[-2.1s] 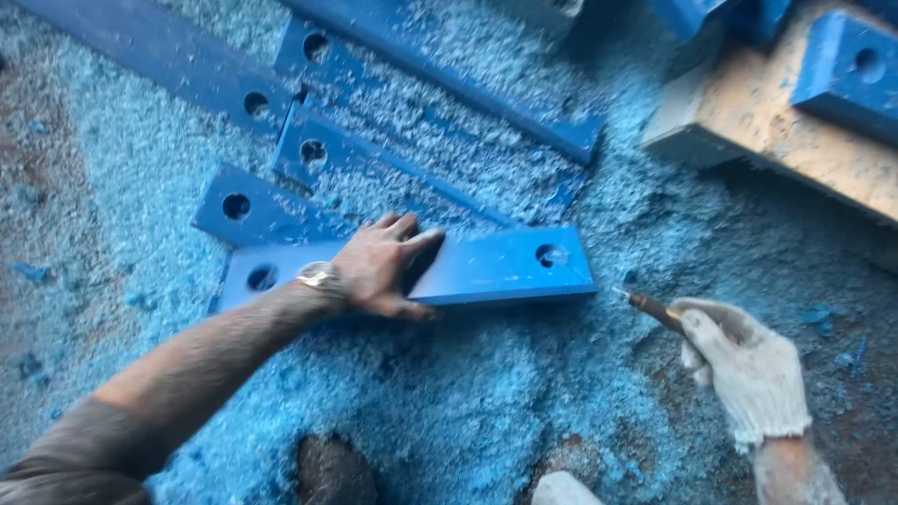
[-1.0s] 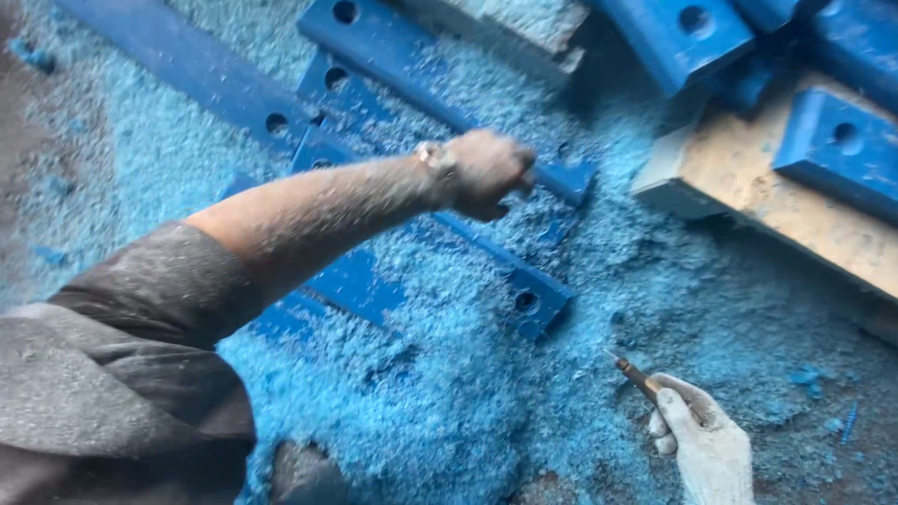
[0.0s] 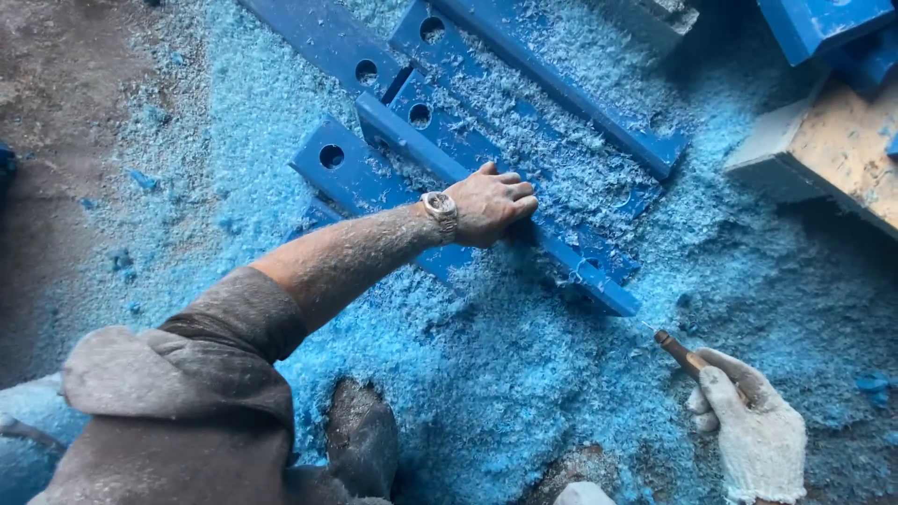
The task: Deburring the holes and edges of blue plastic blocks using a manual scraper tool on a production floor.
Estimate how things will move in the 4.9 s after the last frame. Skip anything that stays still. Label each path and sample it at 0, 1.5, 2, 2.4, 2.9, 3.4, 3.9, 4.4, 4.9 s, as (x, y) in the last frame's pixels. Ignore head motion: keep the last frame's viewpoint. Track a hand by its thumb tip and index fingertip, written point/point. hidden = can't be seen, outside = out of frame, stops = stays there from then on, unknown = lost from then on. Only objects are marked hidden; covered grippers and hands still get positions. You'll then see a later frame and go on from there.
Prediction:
wooden-handled deburring scraper: (688, 359) (630, 245) (623, 225) (634, 217) (658, 246) (596, 248) (636, 206) (724, 272) (689, 283)
blue plastic block with two holes: (494, 210) (457, 246) (452, 233) (452, 234) (452, 232) (455, 231) (459, 231) (453, 231) (454, 242)
left hand: (505, 215)/(525, 207) (520, 295)/(543, 199) (528, 283)/(547, 191) (529, 283)/(552, 193) (528, 284)/(549, 188) (531, 280)/(551, 188) (534, 277)/(554, 188) (519, 244)/(520, 169) (514, 216)/(480, 193)
right hand: (710, 377)/(705, 360) (637, 256)/(646, 227) (623, 240)/(634, 208) (641, 222)/(654, 199) (660, 253)/(685, 242) (590, 249)/(616, 259) (645, 196)/(669, 191) (768, 273)/(765, 269) (722, 287)/(718, 274)

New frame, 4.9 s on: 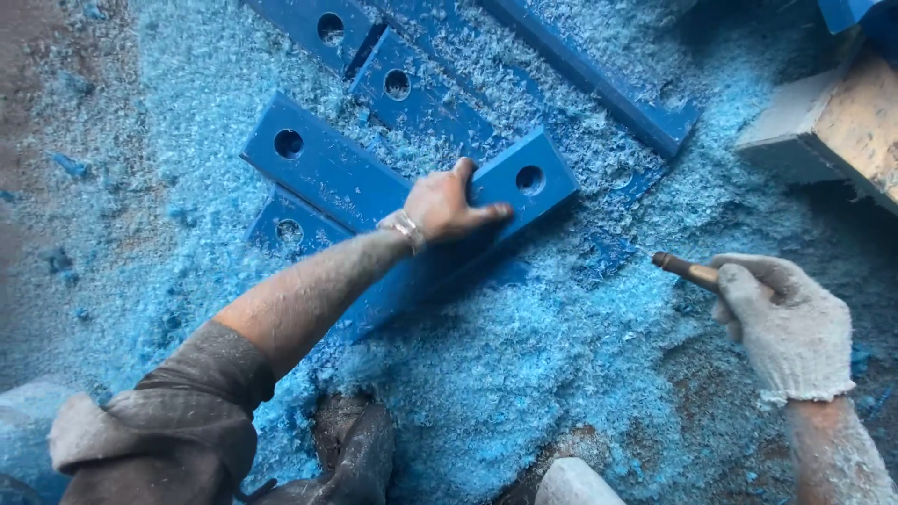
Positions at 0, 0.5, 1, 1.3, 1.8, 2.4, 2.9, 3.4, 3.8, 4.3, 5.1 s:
wooden-handled deburring scraper: (695, 274) (725, 286) (702, 267) (678, 268) (636, 231) (579, 202) (609, 204) (572, 248) (568, 211) (582, 187) (685, 312)
blue plastic block with two holes: (449, 238) (443, 155) (443, 167) (437, 166) (434, 251) (421, 250) (424, 249) (423, 248) (423, 247) (425, 246) (430, 285)
left hand: (509, 203)/(472, 177) (303, 49)/(348, 91) (458, 246)/(503, 167) (456, 231)/(518, 152) (488, 284)/(482, 192) (482, 284)/(480, 190) (481, 283)/(481, 191) (482, 282)/(481, 192) (480, 282)/(480, 191) (484, 280)/(481, 190) (444, 314)/(461, 236)
right hand: (729, 279)/(725, 265) (763, 293)/(760, 281) (737, 276)/(736, 260) (701, 287)/(706, 256) (640, 247)/(654, 215) (579, 207)/(601, 192) (613, 209)/(636, 201) (570, 255)/(600, 264) (552, 211)/(569, 203) (591, 171)/(608, 162) (722, 303)/(715, 303)

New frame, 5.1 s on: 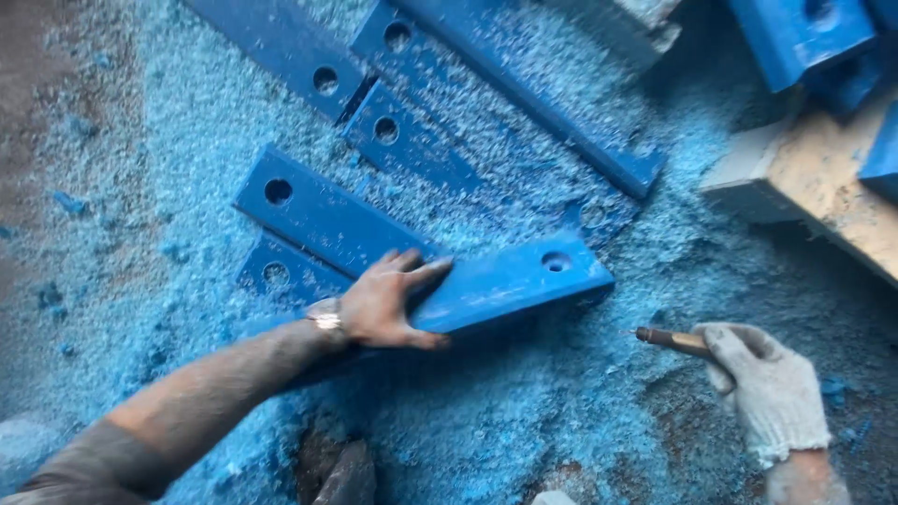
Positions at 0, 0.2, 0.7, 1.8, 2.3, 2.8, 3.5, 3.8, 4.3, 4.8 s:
wooden-handled deburring scraper: (678, 341) (702, 344) (717, 376) (671, 401) (650, 396) (618, 418) (587, 338) (614, 297) (620, 242) (611, 214)
blue plastic block with two holes: (421, 311) (429, 332) outside outside outside outside outside hidden hidden hidden
blue plastic block with two holes: (522, 81) (522, 81) (522, 81) (550, 41) (517, 133) (509, 194) (424, 265) (414, 260) stops
left hand: (436, 338)/(455, 261) (450, 325)/(485, 263) outside (505, 72)/outside (437, 208)/(434, 115) (488, 218)/(499, 160) (467, 282)/(466, 206) (477, 303)/(492, 213) (481, 292)/(481, 200) (478, 290)/(479, 202)
right hand: (715, 334)/(707, 333) (741, 343)/(724, 341) (755, 379)/(735, 375) (689, 434)/(672, 390) (658, 419)/(635, 384) (645, 437)/(595, 409) (585, 371)/(561, 349) (627, 313)/(629, 294) (620, 253)/(640, 244) (620, 225)/(642, 217)

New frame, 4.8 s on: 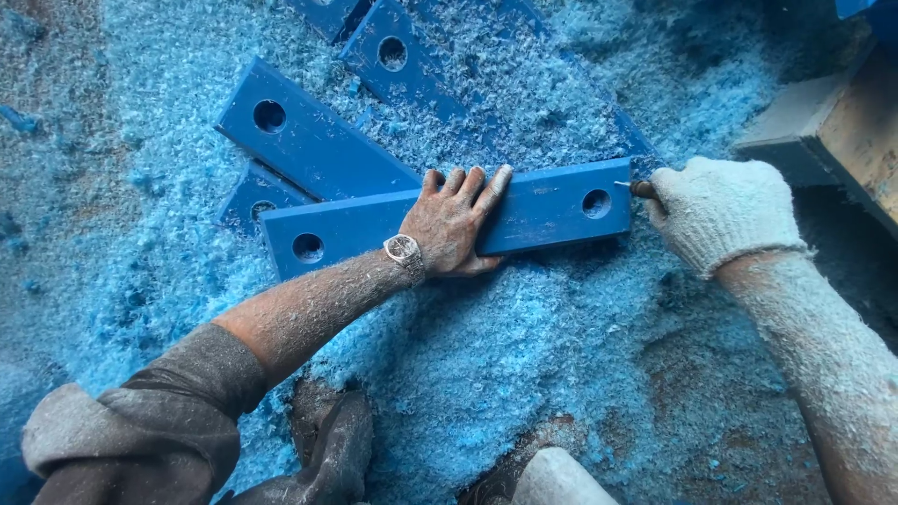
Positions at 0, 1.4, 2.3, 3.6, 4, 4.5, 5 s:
wooden-handled deburring scraper: (644, 189) (586, 211) (705, 243) (642, 207) (614, 165) (609, 207) (584, 179)
blue plastic block with two holes: (450, 224) (454, 227) (472, 197) (452, 219) stops
left hand: (497, 262)/(506, 170) (495, 263)/(506, 171) (505, 187)/(439, 144) (478, 256)/(459, 165) (483, 259)/(464, 170) (483, 259)/(467, 171) (482, 269)/(470, 175)
right hand: (653, 201)/(676, 194) (597, 213)/(616, 219) (712, 249)/(713, 242) (644, 213)/(665, 220) (619, 173)/(644, 172) (611, 213)/(638, 231) (591, 177)/(621, 185)

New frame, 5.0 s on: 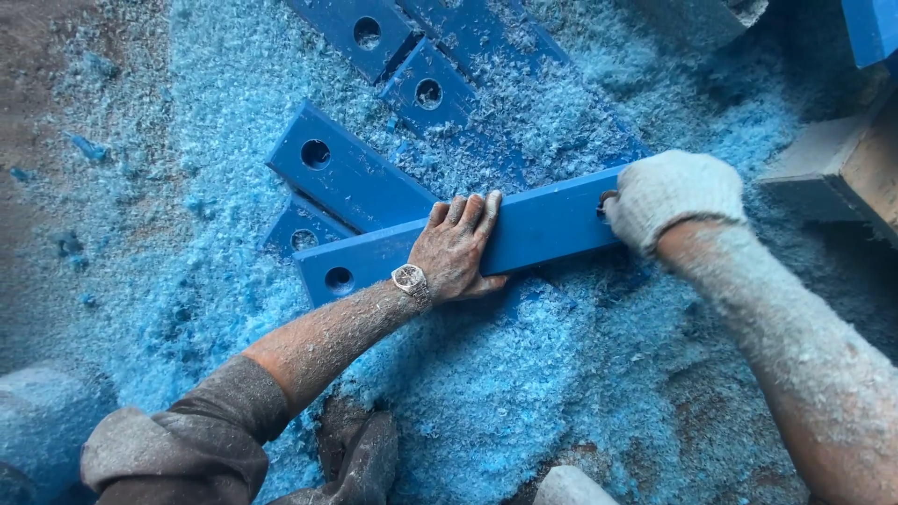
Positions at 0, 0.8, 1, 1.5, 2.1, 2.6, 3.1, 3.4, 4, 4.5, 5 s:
wooden-handled deburring scraper: (608, 199) (667, 313) (747, 348) (741, 374) (690, 353) (713, 344) (692, 261) (682, 277) (678, 254) (699, 281) (655, 288)
blue plastic block with two holes: (471, 240) (459, 251) (495, 207) outside hidden hidden hidden hidden hidden hidden hidden
blue plastic block with two holes: (383, 196) (383, 196) (383, 196) (383, 196) (425, 227) (488, 241) (512, 282) stops
left hand: (503, 284)/(493, 192) (478, 295)/(532, 225) (507, 259)/(594, 218) outside (392, 270)/(474, 208) (479, 288)/(475, 188) (521, 329)/(530, 235) stops
right hand: (615, 198)/(644, 206) (684, 322)/(673, 319) (759, 364)/(744, 360) (757, 389)/(741, 380) (699, 364)/(689, 357) (710, 359)/(708, 343) (695, 271)/(705, 265) (689, 285)/(704, 279) (688, 264)/(702, 259) (700, 288)/(718, 295) (659, 295)/(683, 312)

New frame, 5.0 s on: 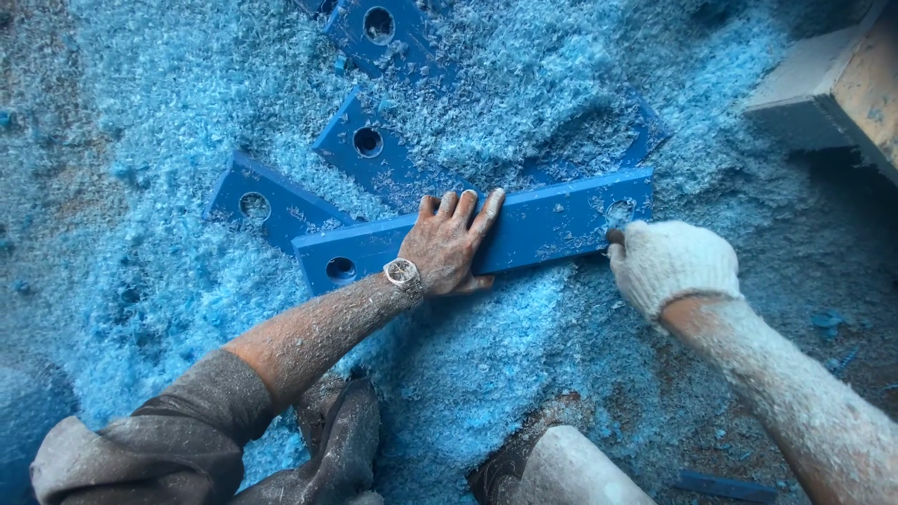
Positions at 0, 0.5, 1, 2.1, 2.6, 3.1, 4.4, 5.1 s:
wooden-handled deburring scraper: (616, 238) (641, 195) (608, 275) (737, 302) (696, 275) (698, 266) (598, 234) (559, 223)
blue plastic block with two holes: (476, 237) (477, 234) (473, 235) (456, 205) (446, 199) (454, 248) (427, 257) (424, 257)
left hand: (489, 282)/(498, 190) (488, 282)/(498, 188) (483, 280)/(497, 189) (474, 317)/(494, 256) (455, 271)/(501, 177) (480, 194)/(471, 194) (494, 282)/(493, 196) (486, 283)/(489, 206)
right hand: (620, 245)/(643, 261) (640, 197)/(665, 211) (625, 273)/(626, 274) (749, 283)/(725, 273) (711, 282)/(696, 269) (707, 282)/(702, 262) (603, 246)/(625, 253) (568, 227)/(585, 225)

